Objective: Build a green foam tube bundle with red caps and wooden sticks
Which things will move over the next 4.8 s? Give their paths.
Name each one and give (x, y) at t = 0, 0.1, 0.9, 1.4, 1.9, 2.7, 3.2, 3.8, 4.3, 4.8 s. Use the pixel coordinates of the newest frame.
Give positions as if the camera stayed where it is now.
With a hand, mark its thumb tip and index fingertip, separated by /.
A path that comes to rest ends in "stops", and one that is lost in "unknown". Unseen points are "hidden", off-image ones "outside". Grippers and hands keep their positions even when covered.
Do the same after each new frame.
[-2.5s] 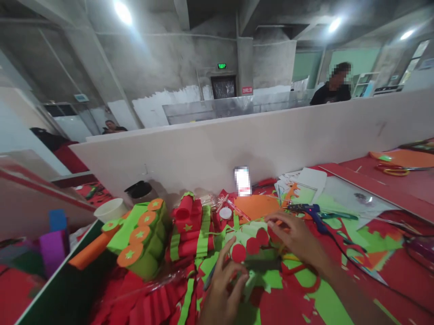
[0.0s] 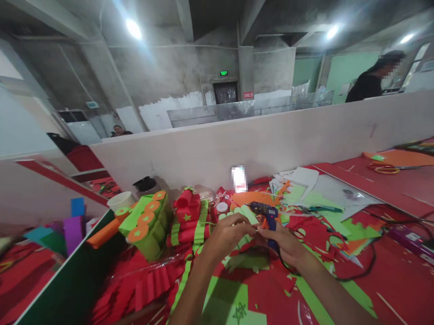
blue hot glue gun: (267, 215) (267, 215) (261, 218) (261, 217) (262, 217) (265, 213) (265, 209) (263, 225) (260, 228) (259, 229)
left hand: (248, 231)/(256, 235) (247, 231)/(255, 235) (248, 231)/(248, 236) (249, 231)/(248, 237) (247, 234)/(248, 239) (241, 232)/(241, 235) (228, 221)/(225, 227) (227, 224)/(226, 228) (230, 226)/(230, 230) (231, 226)/(230, 230)
right hand: (258, 231)/(256, 226) (257, 232)/(257, 228) (253, 234)/(257, 235) (252, 232)/(255, 232) (253, 232)/(256, 234) (255, 227)/(261, 233) (266, 231)/(264, 229) (260, 237)/(261, 236) (255, 234)/(260, 231) (254, 233)/(262, 236)

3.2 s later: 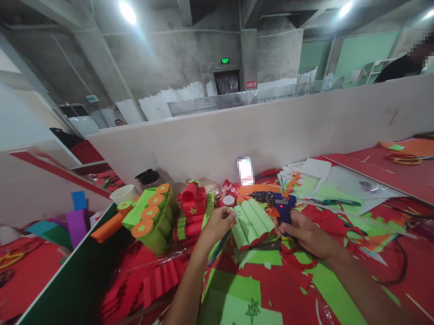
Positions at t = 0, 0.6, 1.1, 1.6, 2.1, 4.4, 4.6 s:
blue hot glue gun: (278, 201) (274, 218) (271, 222) (270, 223) (271, 220) (270, 222) (277, 215)
right hand: (282, 226)/(278, 223) (272, 231)/(273, 231) (267, 228)/(272, 225) stops

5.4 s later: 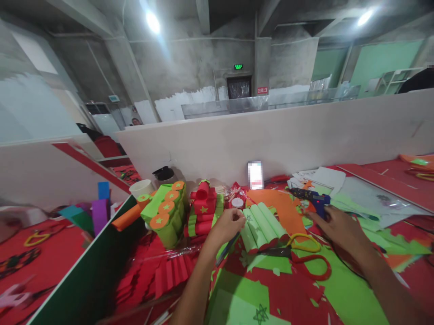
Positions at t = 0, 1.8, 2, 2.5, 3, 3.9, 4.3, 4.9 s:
green foam tube bundle with red caps: (262, 227) (283, 219) (291, 214) (266, 229) (266, 230) (267, 229) (267, 229) (270, 227)
blue hot glue gun: (314, 199) (318, 210) stops
small green foam star: (248, 217) (231, 197) (233, 198) (240, 207) (248, 210) hidden hidden (246, 213)
left hand: (245, 220)/(244, 223) (234, 199)/(233, 201) (236, 201)/(234, 204) (237, 209)/(236, 211) (241, 210)/(241, 211) (247, 214)/(247, 215) (248, 214)/(249, 214) (237, 201)/(252, 201)
right hand: (309, 214)/(322, 223) (307, 229)/(300, 211) (309, 222)/(304, 207) (279, 245)/(272, 227) (278, 248)/(273, 230) (281, 245)/(275, 227) (281, 245)/(276, 227) (299, 235)/(286, 216)

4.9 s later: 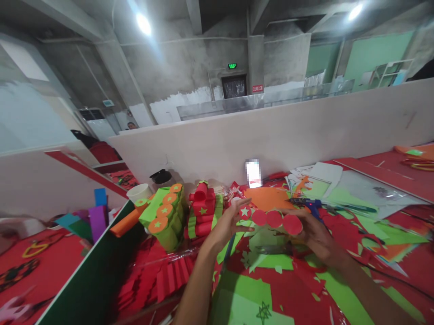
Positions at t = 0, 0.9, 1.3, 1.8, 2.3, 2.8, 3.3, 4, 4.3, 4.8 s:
green foam tube bundle with red caps: (269, 225) (269, 220) (277, 208) (281, 207) (280, 209) (280, 207) (280, 208) (266, 225) (265, 226) (269, 219)
small green foam star: (245, 212) hidden hidden (259, 214) (260, 221) hidden hidden hidden hidden (256, 233)
left hand: (235, 201)/(250, 200) (250, 206)/(257, 204) (239, 198)/(246, 194) (247, 206)/(245, 216) (257, 211)/(259, 203) (251, 208)/(252, 204) (258, 223)/(265, 222) (241, 210)/(245, 207) (256, 219)/(258, 208) (259, 221)/(259, 223)
right hand: (298, 232)/(285, 213) (293, 227)/(284, 205) (295, 212)/(293, 198) (302, 202)/(292, 199) (300, 203)/(288, 200) (301, 201)/(292, 198) (301, 202)/(293, 197) (283, 226)/(279, 208) (283, 228)/(277, 210) (293, 230)/(277, 225)

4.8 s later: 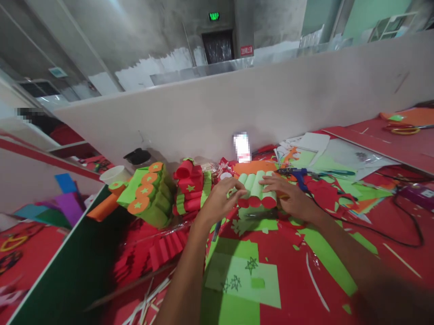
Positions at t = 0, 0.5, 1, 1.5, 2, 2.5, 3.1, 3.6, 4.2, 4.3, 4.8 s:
small green foam star with pen outline: (235, 283) (235, 283) (235, 283) (240, 277) (251, 215) (253, 206) stops
left hand: (245, 192)/(245, 194) (239, 189)/(236, 196) (228, 263)/(234, 260) (241, 278)/(240, 280) (253, 216)/(251, 220) (254, 208)/(252, 208) (248, 210)/(251, 211) (248, 211)/(249, 213) (246, 211)/(250, 212) (243, 208)/(245, 208) (253, 213)/(253, 208)
right hand: (278, 198)/(263, 194) (280, 193)/(265, 190) (285, 193)/(267, 188) (275, 199)/(262, 198) (260, 220)/(254, 208) (258, 208)/(253, 203) (256, 205)/(254, 198) (254, 208)/(252, 204) (254, 212)/(252, 203) stops

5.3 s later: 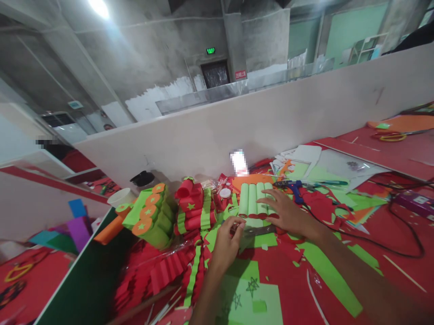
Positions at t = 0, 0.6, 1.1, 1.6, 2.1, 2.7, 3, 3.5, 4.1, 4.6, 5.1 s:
green foam tube bundle with red caps: (257, 200) (256, 198) (253, 196) (252, 197) (249, 198) (245, 210) (246, 209) (246, 206) (249, 194) stops
left hand: (244, 225)/(246, 226) (236, 222)/(238, 223) (232, 220)/(234, 220) (234, 222)/(236, 223) (227, 203)/(227, 203) (229, 200)/(229, 203) (239, 202)/(238, 206) (239, 197)/(238, 201) (238, 207)/(238, 209) (250, 215)/(252, 219) (249, 213)/(250, 216)
right hand: (268, 218)/(258, 204) (268, 213)/(258, 206) (268, 206)/(259, 200) (265, 209)/(257, 202) (266, 198)/(262, 191) (254, 201)/(253, 199) (256, 200)/(255, 198) (255, 206)/(254, 195) (262, 211)/(258, 205) (252, 215)/(250, 210) (252, 215)/(250, 208)

